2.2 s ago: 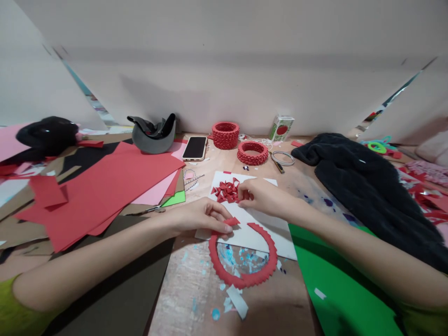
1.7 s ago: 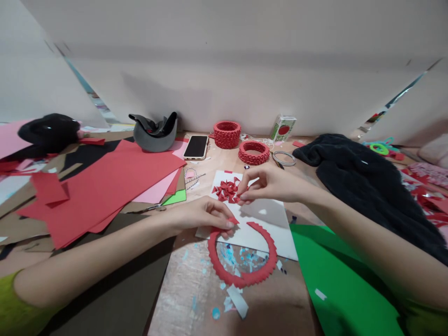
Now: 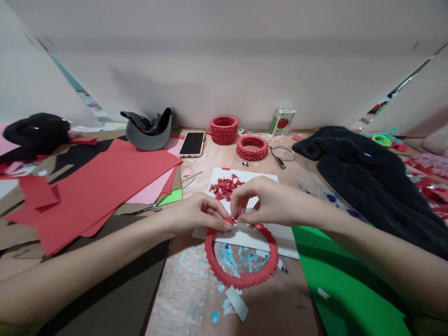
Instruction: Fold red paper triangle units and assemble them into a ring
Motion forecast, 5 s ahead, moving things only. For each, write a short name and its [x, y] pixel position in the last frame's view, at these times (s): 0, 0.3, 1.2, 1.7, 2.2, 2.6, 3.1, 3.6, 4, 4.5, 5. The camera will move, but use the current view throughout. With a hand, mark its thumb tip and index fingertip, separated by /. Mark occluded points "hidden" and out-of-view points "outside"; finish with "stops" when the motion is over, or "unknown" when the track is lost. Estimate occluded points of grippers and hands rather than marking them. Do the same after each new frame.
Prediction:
right hand: [246, 219]/[236, 222] [245, 218]/[235, 223] [247, 217]/[236, 223] [246, 217]/[237, 223] [247, 218]/[235, 224] [242, 222]/[233, 225] [237, 222]/[238, 222] [248, 227]/[252, 217] [256, 233]/[259, 224] [249, 222]/[250, 217] [255, 226]/[253, 225]

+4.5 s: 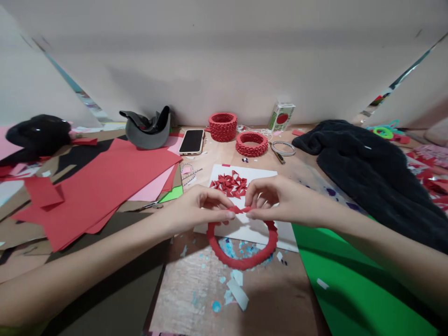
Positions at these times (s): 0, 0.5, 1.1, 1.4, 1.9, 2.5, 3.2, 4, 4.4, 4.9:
red paper ring of triangle units: [242, 238] [242, 238] [242, 238] [241, 238] [242, 239] [241, 239] [241, 189] [238, 175] [235, 178] [252, 159]
left hand: [237, 218]/[238, 217] [237, 224]/[238, 222] [236, 224]/[240, 223] [235, 224]/[239, 222] [235, 225]/[241, 223] [238, 223]/[242, 224] [230, 213]/[233, 213] [232, 193]/[234, 191] [213, 154]/[225, 146] [231, 128]/[244, 126]
right hand: [247, 216]/[249, 211] [254, 219]/[251, 219] [255, 220]/[253, 221] [254, 218]/[252, 221] [252, 220]/[251, 226] [246, 219]/[240, 221] [253, 172]/[246, 168] [237, 201]/[239, 199] [244, 175]/[238, 164] [276, 128]/[257, 125]

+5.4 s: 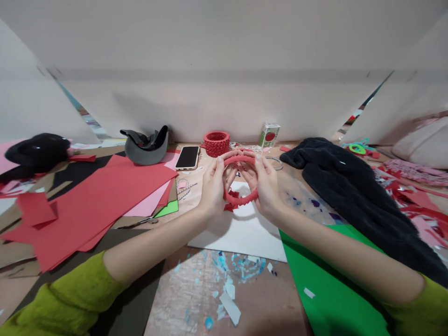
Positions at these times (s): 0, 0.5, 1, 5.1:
red paper ring of triangle units: [241, 180] [238, 178] [237, 177] [243, 155]
left hand: [224, 156]/[237, 152] [233, 161]/[236, 154] [232, 160]/[231, 151] [243, 175]/[245, 178]
right hand: [257, 155]/[245, 153] [254, 155]/[245, 153] [243, 162]/[237, 152] [234, 181]/[236, 176]

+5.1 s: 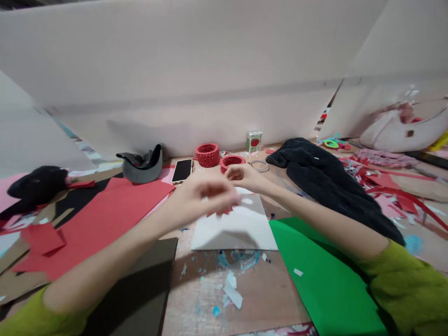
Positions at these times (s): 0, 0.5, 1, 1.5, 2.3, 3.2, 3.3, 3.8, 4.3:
folded red paper triangle: hidden [220, 208] [221, 217] [215, 214] stops
folded red paper triangle: hidden hidden [237, 191] [221, 206] [218, 209] stops
left hand: [228, 181]/[232, 183] [221, 212]/[221, 210] [222, 219]/[218, 217] [221, 221]/[214, 220] [217, 213]/[214, 210] [217, 214]/[214, 213] stops
right hand: [225, 187]/[226, 183] [230, 189]/[230, 193] [234, 190]/[236, 190] [222, 207]/[225, 201] [223, 211]/[223, 208] [225, 214]/[222, 213] stops

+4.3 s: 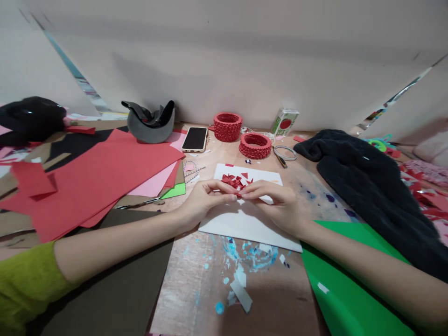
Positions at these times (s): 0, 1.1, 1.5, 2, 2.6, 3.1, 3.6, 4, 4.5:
right hand: [249, 202]/[244, 200] [256, 194]/[242, 196] [255, 197]/[241, 197] [254, 198]/[240, 197] [253, 198]/[241, 197] [253, 199]/[240, 199] [252, 201]/[240, 200] [254, 198]/[248, 194] [251, 202]/[246, 199]

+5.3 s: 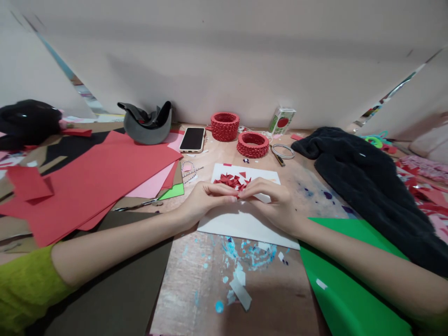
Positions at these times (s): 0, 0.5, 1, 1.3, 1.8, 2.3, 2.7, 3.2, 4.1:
folded red paper triangle: [243, 175] [243, 175] [243, 175] [245, 174] [249, 176] [244, 180] [241, 184] [238, 192] [237, 194]
left hand: [239, 200]/[241, 197] [239, 195]/[240, 193] [239, 193]/[239, 193] [241, 195]/[240, 196] [239, 195]/[239, 196] [234, 191]/[235, 188] [233, 192]/[237, 186] [237, 197]/[240, 193] [237, 198]/[239, 194]
right hand: [246, 197]/[240, 197] [241, 191]/[240, 192] [253, 171]/[247, 168] [247, 173]/[247, 185] [251, 175]/[246, 175] [247, 181]/[252, 165] [247, 187]/[246, 182] [246, 196]/[244, 197] [244, 200]/[243, 202]

